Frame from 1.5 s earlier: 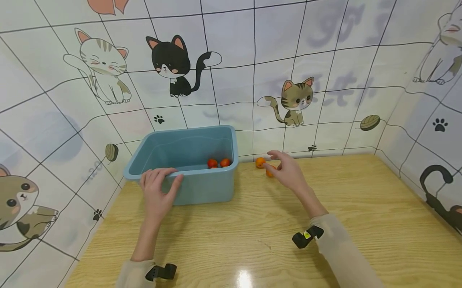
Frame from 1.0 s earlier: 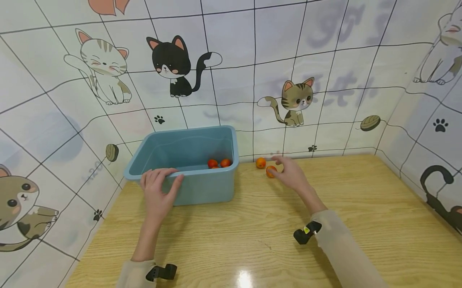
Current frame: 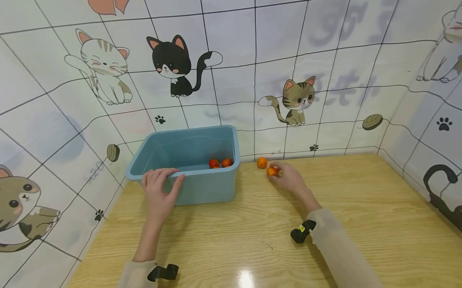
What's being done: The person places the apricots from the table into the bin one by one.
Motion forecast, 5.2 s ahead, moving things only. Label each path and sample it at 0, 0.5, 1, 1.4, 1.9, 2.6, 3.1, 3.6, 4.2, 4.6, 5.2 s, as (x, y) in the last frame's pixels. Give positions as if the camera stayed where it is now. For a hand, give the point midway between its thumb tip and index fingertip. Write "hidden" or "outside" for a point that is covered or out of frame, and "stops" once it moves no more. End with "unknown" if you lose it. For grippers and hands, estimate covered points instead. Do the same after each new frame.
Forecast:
orange apricot: (273, 171) (274, 172) (273, 165) (269, 158) (259, 151) (239, 151) (229, 154) hidden hidden hidden hidden
right hand: (272, 172) (274, 172) (273, 166) (269, 159) (260, 152) (239, 152) (229, 157) (229, 158) (235, 152) (244, 144) (257, 143)

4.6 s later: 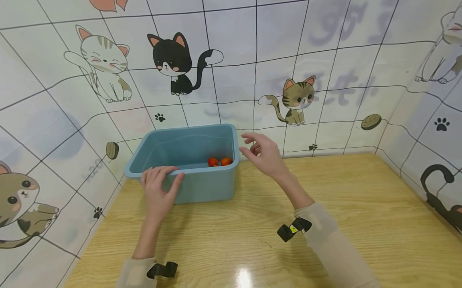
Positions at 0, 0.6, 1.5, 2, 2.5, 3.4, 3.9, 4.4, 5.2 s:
orange apricot: (261, 162) (261, 162) (261, 162) (261, 161) (261, 162) (266, 159) (262, 156) (254, 150) (239, 144)
right hand: (244, 143) (257, 141) (264, 151) (262, 157) (260, 162) (265, 159) (261, 155) (254, 150) (238, 146)

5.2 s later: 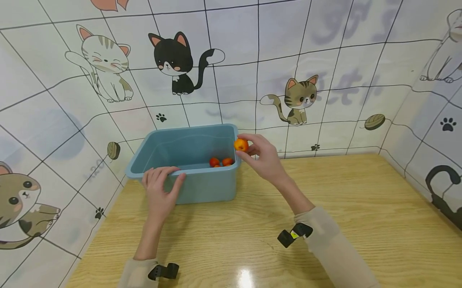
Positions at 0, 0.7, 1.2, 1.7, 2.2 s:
orange apricot: (241, 145) (231, 151) hidden hidden hidden
right hand: (240, 147) (229, 153) (230, 154) (237, 158) (246, 163)

